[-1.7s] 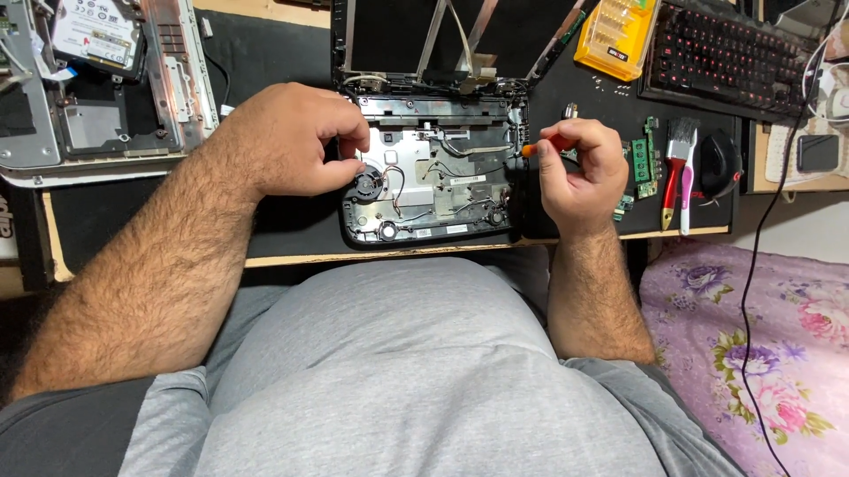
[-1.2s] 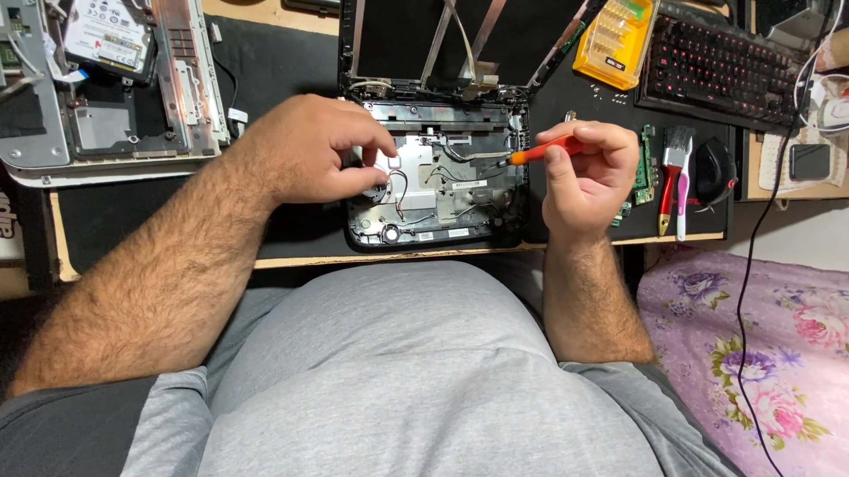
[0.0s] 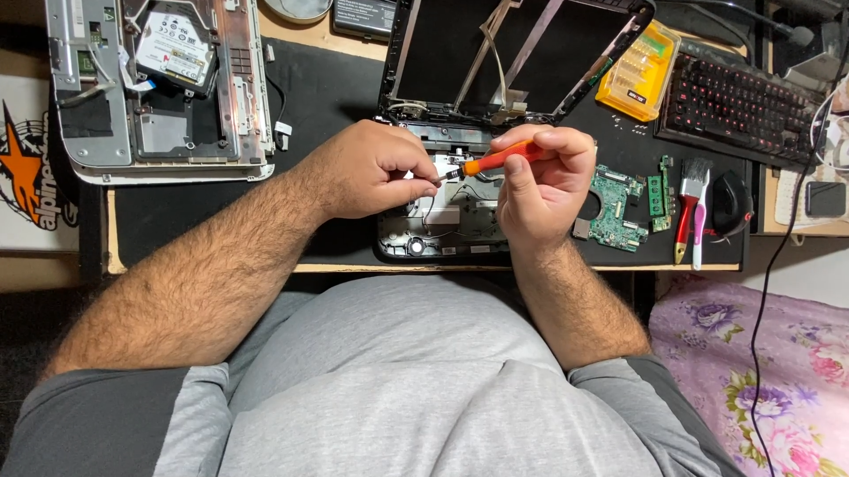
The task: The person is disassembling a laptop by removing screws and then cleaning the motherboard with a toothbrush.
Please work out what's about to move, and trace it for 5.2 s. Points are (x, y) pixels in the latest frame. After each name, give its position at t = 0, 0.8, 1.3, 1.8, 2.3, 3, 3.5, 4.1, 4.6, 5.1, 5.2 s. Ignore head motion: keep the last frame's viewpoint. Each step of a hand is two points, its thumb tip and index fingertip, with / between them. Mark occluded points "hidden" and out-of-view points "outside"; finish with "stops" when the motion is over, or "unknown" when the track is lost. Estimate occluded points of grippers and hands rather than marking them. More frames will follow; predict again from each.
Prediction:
orange-handled screwdriver: (494, 160) (494, 177) (491, 178) (487, 190) (461, 185) (406, 213) (402, 212) (421, 200) stops
left hand: (436, 187)/(436, 187) (433, 189)/(435, 190) (433, 187)/(436, 190) (433, 187)/(435, 189) (426, 194)/(429, 194) (389, 151)/(385, 153) (385, 157)/(389, 157) (387, 211)/(394, 206) (383, 206)/(388, 210) (384, 211)/(393, 207) (380, 197)/(388, 196)
right hand: (517, 157)/(548, 142) (510, 185)/(544, 171) (506, 186)/(540, 176) (483, 204)/(516, 160) (465, 194)/(490, 158) (415, 215)/(413, 200) (410, 212)/(407, 198) (434, 209)/(444, 188) (430, 208)/(440, 185) stops

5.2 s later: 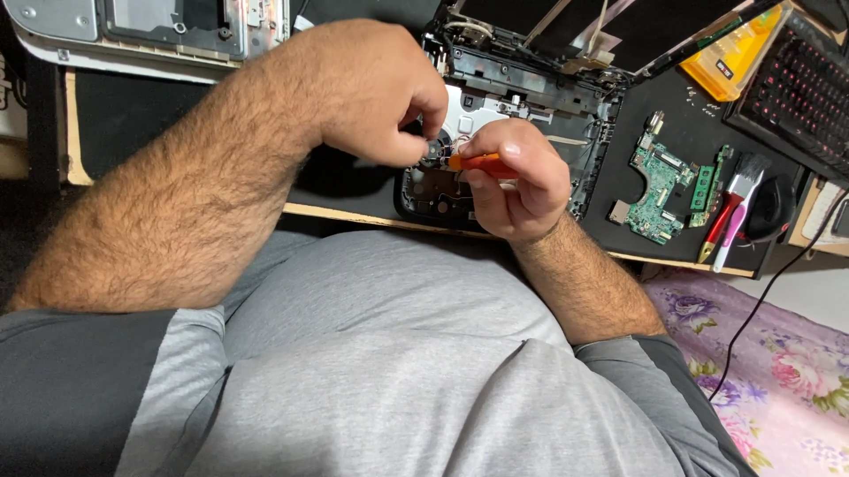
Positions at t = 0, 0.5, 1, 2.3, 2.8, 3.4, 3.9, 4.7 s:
orange-handled screwdriver: (474, 163) (457, 168) (456, 166) hidden hidden (467, 184) stops
left hand: (417, 142)/(425, 142) (403, 121)/(418, 128) (404, 126)/(419, 128) (450, 192)/(439, 177) (456, 181)/(438, 160) (433, 160)/(436, 154) (440, 161)/(439, 165) (453, 169)/(432, 165)
right hand: (478, 169)/(503, 148) (463, 173)/(475, 153) (461, 170)/(471, 149) (458, 192)/(449, 151) (427, 188)/(432, 164) (472, 185)/(467, 174) (460, 174)/(467, 174) (453, 194)/(452, 181)

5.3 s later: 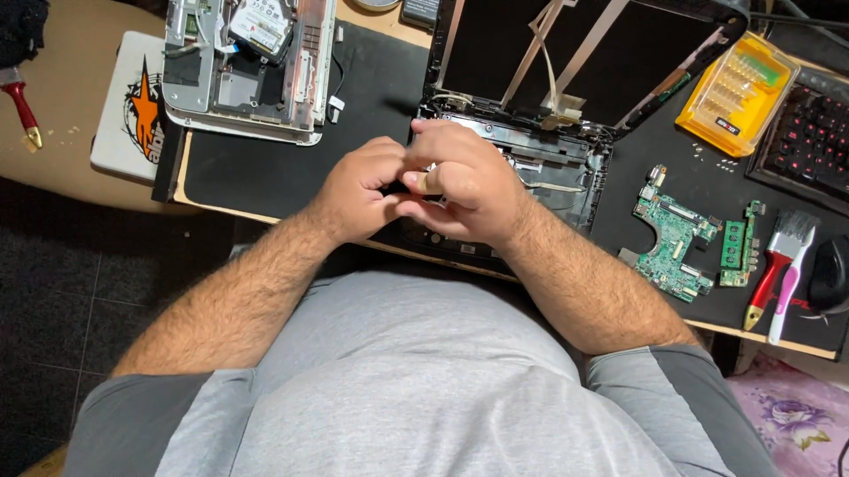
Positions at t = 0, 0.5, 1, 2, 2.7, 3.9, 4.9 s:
orange-handled screwdriver: (413, 193) (412, 192) hidden hidden hidden (448, 149) (632, 250)
left hand: (429, 207)/(417, 195) (429, 199)/(422, 200) (426, 200)/(417, 205) (427, 209)/(424, 197) (434, 200)/(420, 195) (388, 174)/(415, 161) (413, 208)/(400, 160)
right hand: (396, 208)/(406, 187) (398, 210)/(401, 188) (404, 203)/(419, 201) (406, 200)/(426, 198) (404, 190)/(430, 189) (464, 130)/(462, 127) (626, 265)/(628, 277)

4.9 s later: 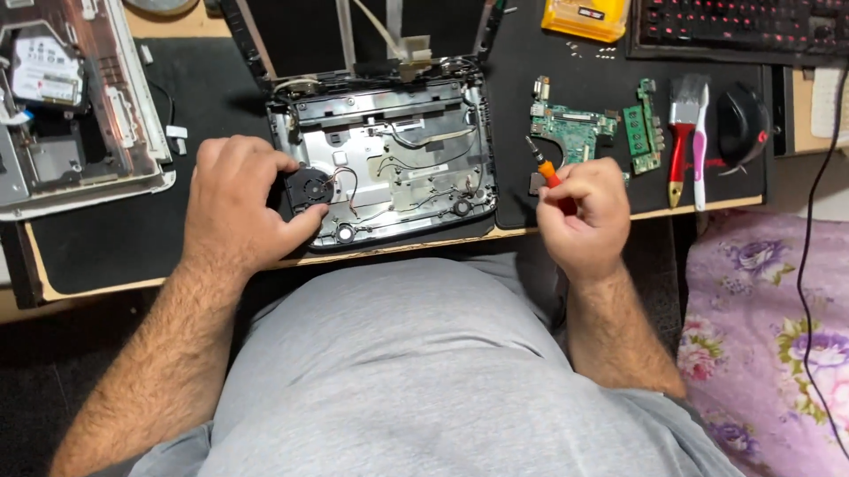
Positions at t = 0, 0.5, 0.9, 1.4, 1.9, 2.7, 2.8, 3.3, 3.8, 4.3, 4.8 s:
orange-handled screwdriver: (548, 172) (515, 153) (503, 158) (509, 166) stops
green laptop motherboard: (573, 138) (573, 138) (573, 138) (573, 138) (583, 139) (578, 134) (578, 135) (577, 135) (549, 147) (466, 208) (403, 149)
left hand: (324, 211)/(291, 167) (311, 209)/(281, 174) (312, 206)/(283, 172) (310, 204)/(281, 167) (310, 201)/(280, 168) (309, 201)/(281, 170) (310, 200)/(280, 169) (309, 200)/(281, 168) (333, 207)/(306, 173) (467, 250)/(483, 126) (407, 167)/(430, 78)
right hand: (546, 189)/(550, 200) (515, 178)/(513, 180) (506, 187)/(506, 187) (566, 193)/(578, 177) (558, 200)/(559, 163) (555, 202)/(557, 172) (556, 200)/(558, 175) (554, 202)/(556, 175) (508, 232)/(515, 215) (473, 311)/(455, 290) (680, 169)/(694, 149)

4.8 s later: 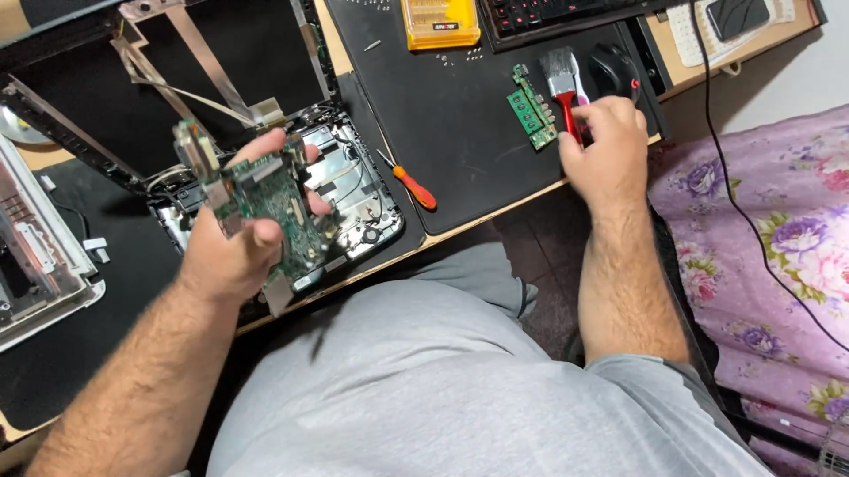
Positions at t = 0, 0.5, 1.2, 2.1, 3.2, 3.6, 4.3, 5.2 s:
green laptop motherboard: (269, 212) (244, 192) (233, 183) (230, 180) (230, 177) (234, 180) (212, 168) (205, 168)
pink and white toothbrush: (582, 95) (588, 100) (594, 53) (247, 139) (245, 126) (276, 109) (258, 153) (271, 110)
left hand: (267, 231)/(286, 136) (205, 212)/(276, 119) (215, 196)/(272, 109) (265, 185)/(215, 91) (256, 187)/(228, 103) (266, 194)/(235, 108) (249, 201)/(203, 89) (243, 200)/(197, 87)
right hand: (569, 136)/(575, 114) (600, 120)/(597, 101) (602, 75)/(605, 63) (273, 126)/(283, 129) (275, 115)/(290, 116) (302, 102)/(315, 94) (288, 149)/(303, 140) (302, 110)/(315, 102)

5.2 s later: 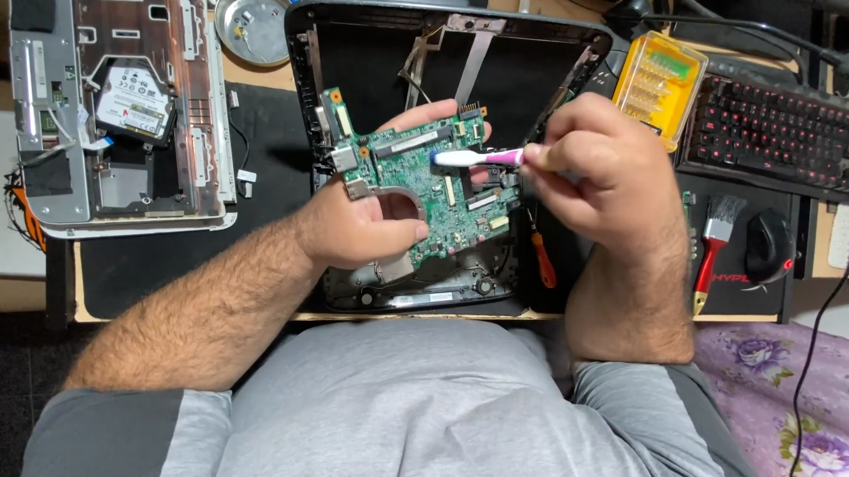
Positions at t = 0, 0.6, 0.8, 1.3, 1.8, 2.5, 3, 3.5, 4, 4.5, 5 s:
green laptop motherboard: (422, 186) (424, 200) (422, 199) (432, 213) (417, 296) (405, 290) (403, 293) (395, 292) (392, 297) stops
pink and white toothbrush: (504, 158) (491, 215) (496, 214) (481, 214) (472, 198) (477, 181) (476, 186) (505, 159) (482, 188) (477, 184) (508, 165)
left hand: (431, 226)/(453, 106) (431, 234)/(465, 126) (428, 233)/(467, 126) (428, 245)/(482, 152) (422, 290)/(483, 262) (439, 270)/(456, 251) (432, 275)/(447, 258) (429, 279)/(442, 259) (432, 290)/(446, 272) stops
right hand: (522, 166)/(540, 165) (514, 205)/(530, 201) (515, 216)/(533, 213) (504, 217)/(508, 210) (509, 179)/(492, 181) (494, 170)/(503, 178) (493, 178)/(502, 185) (516, 148)/(527, 152) (487, 175)/(510, 181) (483, 172)/(505, 181) (525, 152)/(518, 147)

